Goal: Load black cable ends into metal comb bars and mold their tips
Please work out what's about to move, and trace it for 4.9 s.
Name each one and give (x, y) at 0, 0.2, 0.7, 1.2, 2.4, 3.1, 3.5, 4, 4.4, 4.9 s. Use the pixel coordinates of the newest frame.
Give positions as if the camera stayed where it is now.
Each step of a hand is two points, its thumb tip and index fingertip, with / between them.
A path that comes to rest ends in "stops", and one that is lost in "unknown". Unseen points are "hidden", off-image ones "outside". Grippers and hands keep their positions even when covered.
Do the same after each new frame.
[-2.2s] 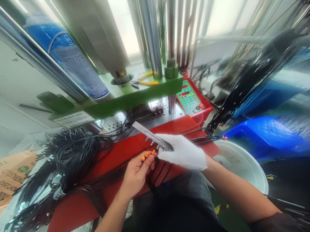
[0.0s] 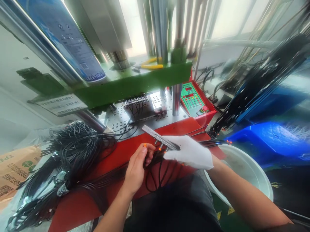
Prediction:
metal comb bar: (136, 99) (136, 99) (136, 99) (136, 99) hidden (145, 126) (140, 167) (159, 146) (153, 142) (161, 142)
bunch of black cables with orange tips: (159, 169) (160, 168) (160, 171) (159, 166) (159, 161) stops
bunch of black cables with molded tips: (131, 126) (131, 126) (131, 126) (131, 126) (120, 123) (138, 157) (159, 184) (170, 169) (163, 167) (165, 167)
black plastic molding runner: hidden hidden hidden hidden hidden (160, 129) (156, 151) (197, 168) hidden hidden
left hand: (145, 148)/(154, 151) (150, 152)/(156, 151) (153, 154)/(153, 167) (143, 141)/(146, 150) (129, 134)/(130, 133) (128, 166)/(152, 161) (132, 147)/(148, 144) (144, 144)/(148, 138) (134, 138)/(148, 136) (141, 133)/(157, 135)
right hand: (166, 156)/(157, 144) (166, 154)/(158, 141) (166, 160)/(157, 148) (167, 148)/(162, 148) unknown

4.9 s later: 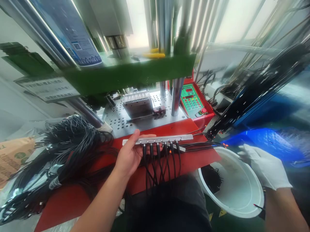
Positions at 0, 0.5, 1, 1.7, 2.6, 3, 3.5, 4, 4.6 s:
metal comb bar: (158, 139) (156, 149) (165, 146) (173, 144) (179, 142) (178, 142) (209, 168) (203, 171) (205, 163)
bunch of black cables with molded tips: (160, 164) (158, 172) (164, 169) (166, 168) (171, 166) (170, 166) (186, 168) (184, 168) (189, 164)
left hand: (139, 130)/(154, 134) (140, 133)/(157, 138) (146, 133)/(159, 140) (148, 131)/(155, 141) (146, 133)/(149, 139) (148, 132)/(151, 137) unknown
right hand: (242, 150)/(239, 151) (179, 139)/(188, 159) (183, 140)/(192, 161) (188, 137)/(177, 150) (194, 135)/(180, 146) (193, 137)/(180, 147) (204, 128)/(198, 142) (206, 132)/(202, 145) (206, 133)/(202, 145)

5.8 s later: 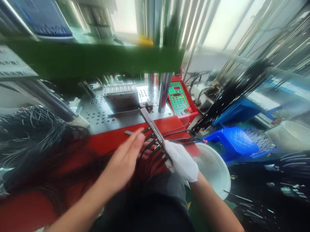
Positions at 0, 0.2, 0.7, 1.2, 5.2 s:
metal comb bar: (155, 131) (159, 127) (159, 128) (162, 126) (90, 139)
blue spray can: (39, 16) (39, 16) (39, 16) (39, 16) (91, 114)
right hand: (166, 141)/(160, 156) (169, 135)/(157, 149) (167, 135)/(158, 148) (169, 133)/(160, 145) (42, 128)/outside

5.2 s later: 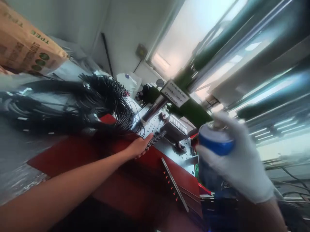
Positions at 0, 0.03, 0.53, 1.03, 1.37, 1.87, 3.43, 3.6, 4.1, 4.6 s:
metal comb bar: (151, 143) (152, 144) (146, 145) (147, 146) (146, 144) (147, 145) (155, 144) (159, 148) (174, 152) (172, 151)
blue spray can: (217, 161) (208, 164) (180, 172) (169, 188) (181, 166) (181, 171) (228, 79) (216, 102) stops
bunch of black cables with orange tips: (162, 190) (162, 190) (162, 190) (162, 190) (162, 190) (162, 190) (162, 190) (162, 190) (162, 190) (165, 196)
left hand: (152, 134)/(148, 150) (152, 133)/(148, 150) (151, 133)/(148, 150) (149, 131)/(148, 151) (147, 130)/(147, 152) (147, 130)/(148, 151) (155, 150)/(148, 153) (157, 154)/(152, 153) (169, 150)/(170, 144) (167, 162)/(166, 160)
right hand: (196, 149)/(202, 123) (196, 149)/(202, 123) (169, 163)/(169, 146) (159, 174)/(156, 152) (174, 150)/(177, 136) (174, 155)/(176, 140) (251, 73)/(269, 59) (290, 110)/(303, 98) (195, 197)/(194, 188) (186, 200)/(186, 201)

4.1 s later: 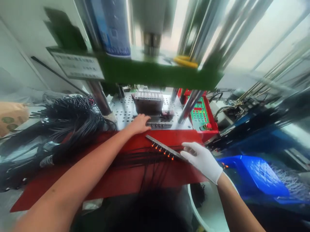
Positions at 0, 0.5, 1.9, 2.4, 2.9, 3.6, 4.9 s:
metal comb bar: (166, 148) (166, 146) hidden (147, 94) stops
bunch of black cables with orange tips: (155, 169) (156, 167) hidden (149, 121) (153, 125) stops
left hand: (149, 127)/(150, 120) (148, 139)/(150, 137) unknown
right hand: (182, 153)/(182, 145) (180, 158)/(181, 158) unknown

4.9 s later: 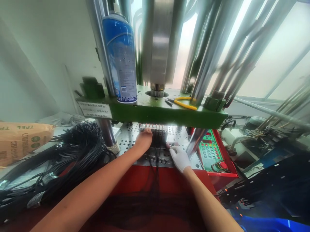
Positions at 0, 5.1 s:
bunch of black cables with orange tips: (156, 158) (139, 201)
right hand: (172, 150)/(170, 150) (179, 230)/outside

